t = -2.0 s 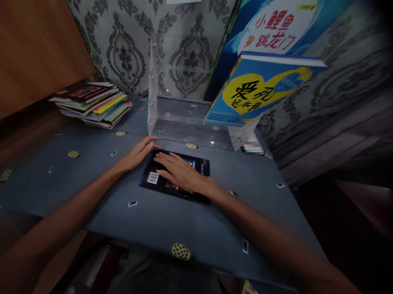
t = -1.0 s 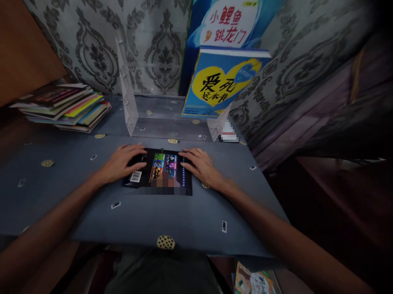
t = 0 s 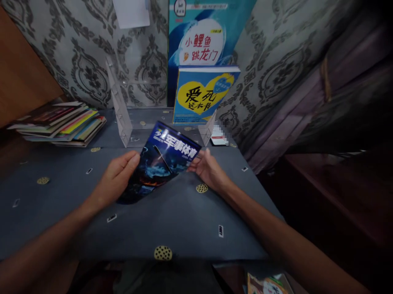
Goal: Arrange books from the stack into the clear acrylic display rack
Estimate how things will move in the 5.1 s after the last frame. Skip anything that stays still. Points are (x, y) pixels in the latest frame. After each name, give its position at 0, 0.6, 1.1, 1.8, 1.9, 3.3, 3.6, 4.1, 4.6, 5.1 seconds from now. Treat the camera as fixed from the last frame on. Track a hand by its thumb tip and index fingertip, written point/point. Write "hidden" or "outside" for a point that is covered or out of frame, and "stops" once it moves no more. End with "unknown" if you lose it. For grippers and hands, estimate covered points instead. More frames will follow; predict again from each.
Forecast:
dark blue military sports book: (160, 162) (168, 181) (169, 185) (168, 181) (169, 181) (139, 177) (142, 173) (141, 173) (142, 173) (146, 181)
left hand: (145, 154)/(141, 170) (143, 164)/(140, 170) (146, 172)/(146, 156) (149, 171)/(150, 158) (150, 171)/(150, 158) (169, 180)/(167, 168) (170, 178)/(167, 171) (169, 176)/(167, 172) (170, 176)/(167, 172) (158, 178)/(159, 172)
right hand: (203, 148)/(183, 153) (186, 164)/(187, 169) (146, 172)/(139, 167) (180, 167)/(172, 160) (182, 170)/(173, 163) (169, 194)/(165, 201) (185, 156)/(179, 156) (185, 159)/(177, 160) (188, 158)/(180, 157) (181, 170)/(176, 171)

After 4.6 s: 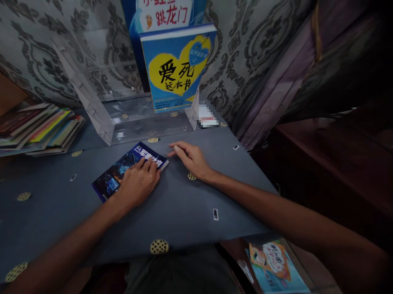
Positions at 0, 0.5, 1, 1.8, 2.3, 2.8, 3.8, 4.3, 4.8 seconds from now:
dark blue military sports book: (127, 171) (133, 178) (127, 176) (122, 174) (121, 175) (118, 176) (124, 175) stops
left hand: (158, 169)/(156, 165) (145, 173)/(147, 166) (110, 185)/(116, 173) (125, 203)/(130, 192) (122, 200)/(129, 191) (121, 201)/(128, 190) (113, 167)/(117, 160) (110, 160)/(112, 156) (106, 161)/(106, 152)
right hand: (173, 146)/(166, 147) (168, 161)/(164, 162) (154, 159)/(148, 153) (150, 161)/(144, 153) (144, 177)/(134, 172) (137, 191)/(127, 186) (142, 168)/(138, 163) (143, 172)/(138, 163) (138, 169)/(138, 155)

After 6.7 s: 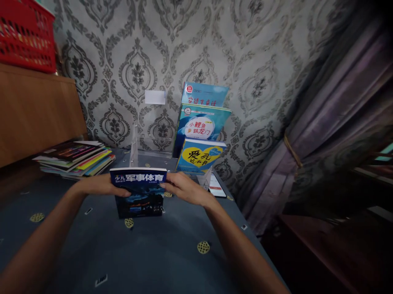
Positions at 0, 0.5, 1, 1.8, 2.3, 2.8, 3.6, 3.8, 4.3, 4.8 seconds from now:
dark blue military sports book: (139, 192) (154, 166) (172, 133) (202, 122) (205, 124) (203, 133) (202, 139) stops
left hand: (129, 194)/(137, 182) (145, 166)/(137, 168) (154, 135)/(150, 132) (175, 123)/(170, 114) unknown
right hand: (159, 183)/(165, 189) (178, 162)/(180, 164) (203, 148)/(207, 121) (228, 144)/(238, 114) (227, 140)/(232, 117) (236, 134)/(226, 127) (226, 138)/(218, 135) (225, 139)/(219, 135) (225, 139)/(214, 137) (217, 143)/(208, 142)

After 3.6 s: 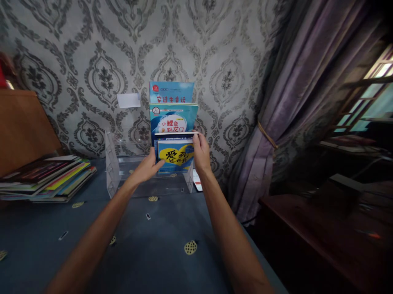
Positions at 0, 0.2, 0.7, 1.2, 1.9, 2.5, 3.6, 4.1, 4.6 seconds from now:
dark blue military sports book: (174, 137) (175, 137) (174, 136) (174, 137) (175, 135) hidden (172, 118) (174, 121) (173, 135)
blue book with yellow heart: (176, 156) (176, 156) (174, 156) (173, 155) (173, 154) (173, 154) (169, 139) (173, 143) (173, 155)
left hand: (165, 160)/(162, 149) (169, 163)/(162, 153) (163, 156)/(162, 150) (164, 155)/(162, 152) (164, 156)/(161, 155) (163, 158)/(159, 164) (156, 143)/(151, 148) (161, 146)/(158, 151) (161, 157)/(157, 164)
right hand: (195, 133)/(190, 131) (195, 134)/(191, 131) (194, 134)/(186, 133) (189, 139)/(183, 139) (188, 140)/(186, 143) (185, 146)/(185, 147) (184, 132)/(181, 127) (188, 133)/(185, 131) (185, 144)/(185, 145)

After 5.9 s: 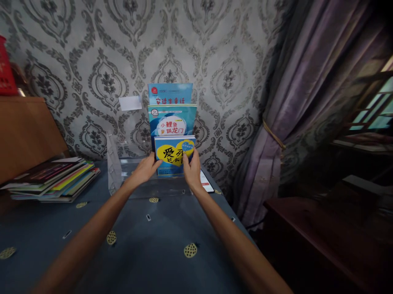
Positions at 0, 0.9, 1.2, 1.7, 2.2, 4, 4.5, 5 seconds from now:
left hand: (161, 160)/(159, 159) (154, 156)/(157, 144) (157, 160)/(161, 149) (157, 160)/(160, 148) (158, 160)/(161, 150) (156, 155)/(157, 144) (158, 154)/(159, 163) (108, 171)/(111, 167)
right hand: (184, 154)/(189, 145) (186, 149)/(193, 137) (184, 152)/(191, 141) stops

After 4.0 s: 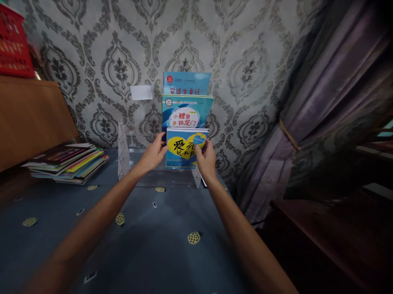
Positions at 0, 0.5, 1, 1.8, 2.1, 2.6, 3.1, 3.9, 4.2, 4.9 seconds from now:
black book with pink spine: (56, 155) (56, 155) (56, 155) (55, 157) (57, 170) (74, 191) (84, 211) (123, 223) (148, 222) (170, 222)
left hand: (167, 146)/(168, 135) (168, 145)/(168, 154) (119, 158)/(122, 155) (67, 169)/(69, 160) (69, 186)/(74, 175) (76, 211)/(85, 196) (82, 231)/(91, 215) (103, 223)/(103, 212) (132, 223)/(130, 214) (149, 208)/(154, 206)

